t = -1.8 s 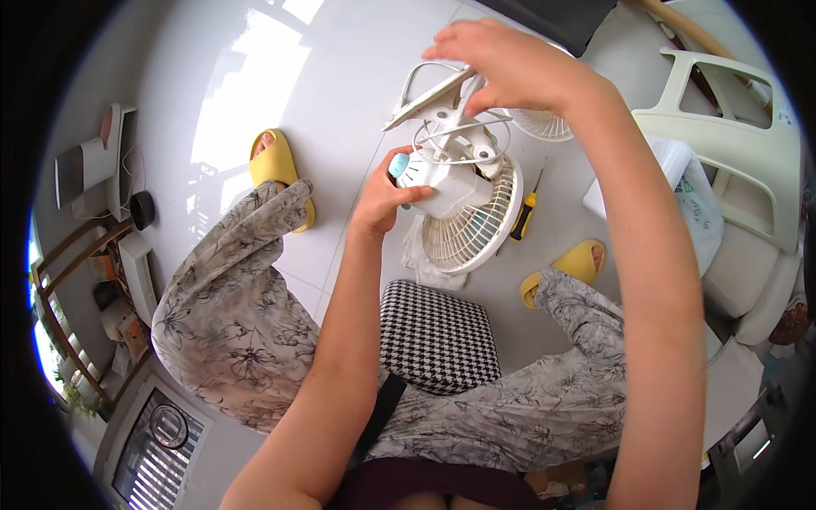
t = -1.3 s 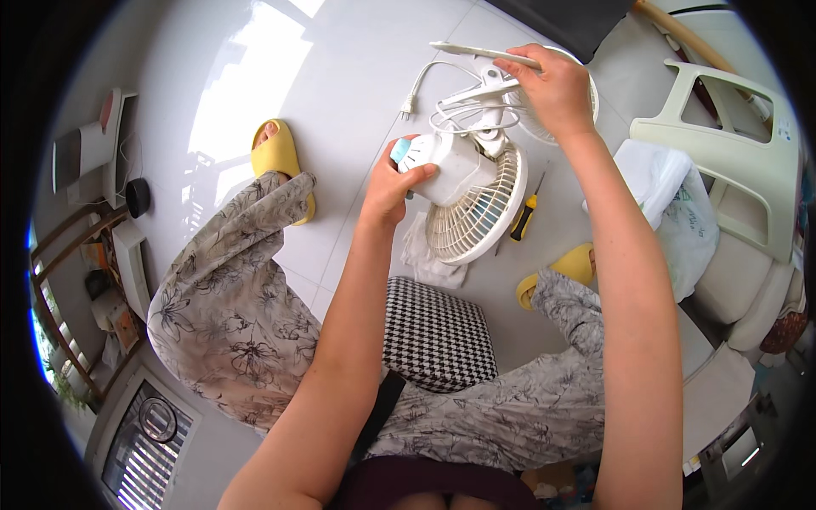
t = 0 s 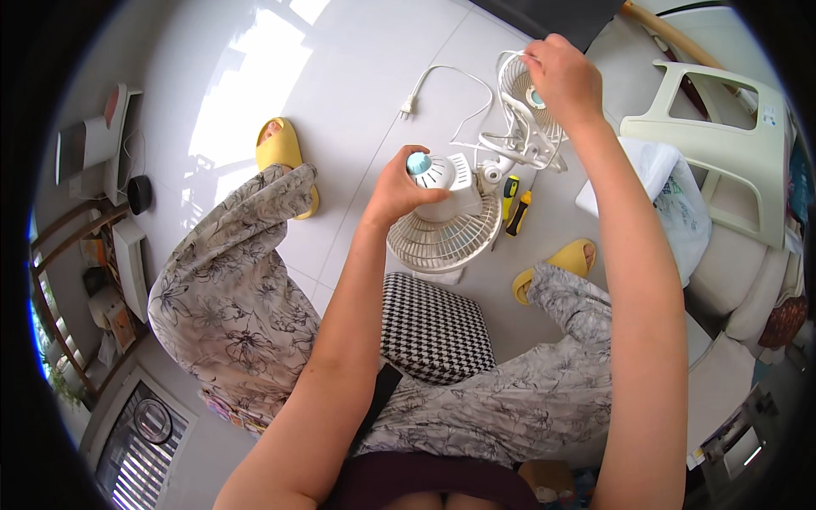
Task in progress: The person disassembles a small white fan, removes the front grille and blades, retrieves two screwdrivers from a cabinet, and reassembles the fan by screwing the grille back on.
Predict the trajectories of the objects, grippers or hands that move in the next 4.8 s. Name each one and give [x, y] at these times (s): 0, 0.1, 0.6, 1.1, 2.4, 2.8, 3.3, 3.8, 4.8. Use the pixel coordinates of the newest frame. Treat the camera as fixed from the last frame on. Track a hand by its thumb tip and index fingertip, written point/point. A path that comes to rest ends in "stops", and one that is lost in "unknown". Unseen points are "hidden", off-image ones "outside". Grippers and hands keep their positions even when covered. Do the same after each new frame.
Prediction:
small white clip fan: [456, 191] [457, 192] [456, 181] [465, 200] [451, 187] [464, 192] [462, 199] [460, 210] [477, 203]
white power cord with plug: [482, 92] [484, 92] [464, 92] [478, 103] [517, 117] [473, 121] [483, 88] [487, 112] [428, 99]
left hand: [445, 193]/[425, 156] [443, 194]/[424, 155] [421, 179]/[414, 152] [435, 185]/[436, 174] [418, 174]/[422, 170] [426, 179]/[436, 171] [432, 185]/[433, 181] [449, 197]/[437, 177] [454, 192]/[451, 176]
right hand: [530, 61]/[533, 59] [564, 68]/[568, 68] [573, 98]/[569, 101] [483, 35]/[480, 43] [614, 69]/[608, 71] [577, 93]/[579, 103] [591, 68]/[581, 75] outside [499, 171]/[503, 173]

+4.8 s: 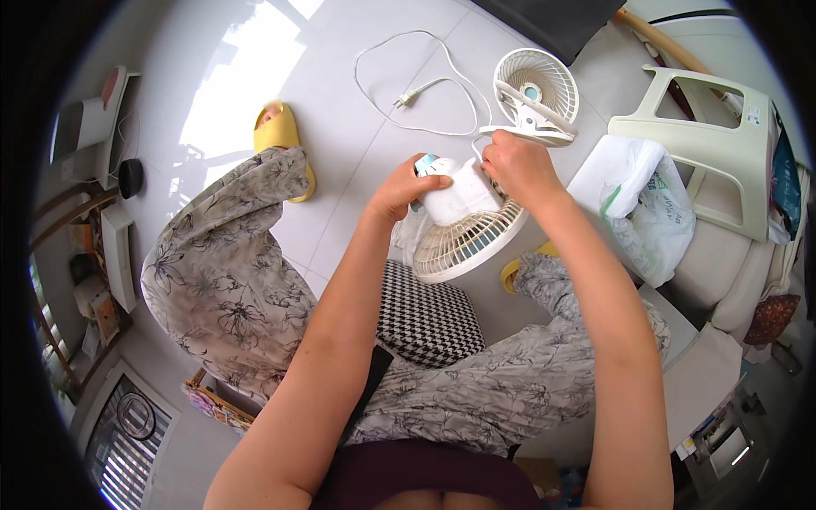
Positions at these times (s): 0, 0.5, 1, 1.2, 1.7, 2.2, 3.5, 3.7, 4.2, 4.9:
small white clip fan: [469, 191] [464, 188] [463, 184] [462, 181] [457, 179] [455, 177] [455, 181] [445, 177] [438, 166] [440, 165]
left hand: [448, 180]/[444, 165] [446, 173]/[438, 165] [445, 170]/[433, 160] [446, 170]/[429, 157] [443, 169]/[420, 150] [442, 168]/[419, 147] [431, 168]/[425, 162] [433, 165]/[416, 149] [430, 151]/[408, 130] [435, 129]/[441, 114]
right hand: [492, 161]/[495, 163] [490, 145]/[494, 146] [496, 152]/[492, 154] [493, 152]/[487, 151] [505, 149]/[491, 146] [504, 151]/[491, 147] [480, 143]/[482, 142] [476, 145]/[477, 150] [483, 140]/[477, 144] [466, 137]/[458, 141]

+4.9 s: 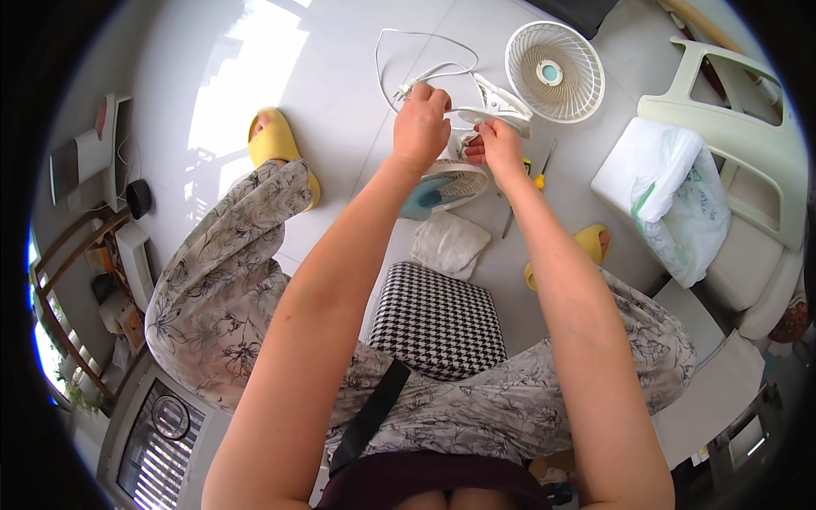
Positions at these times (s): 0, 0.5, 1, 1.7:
left hand: [444, 121]/[450, 105] [459, 150]/[457, 141] stops

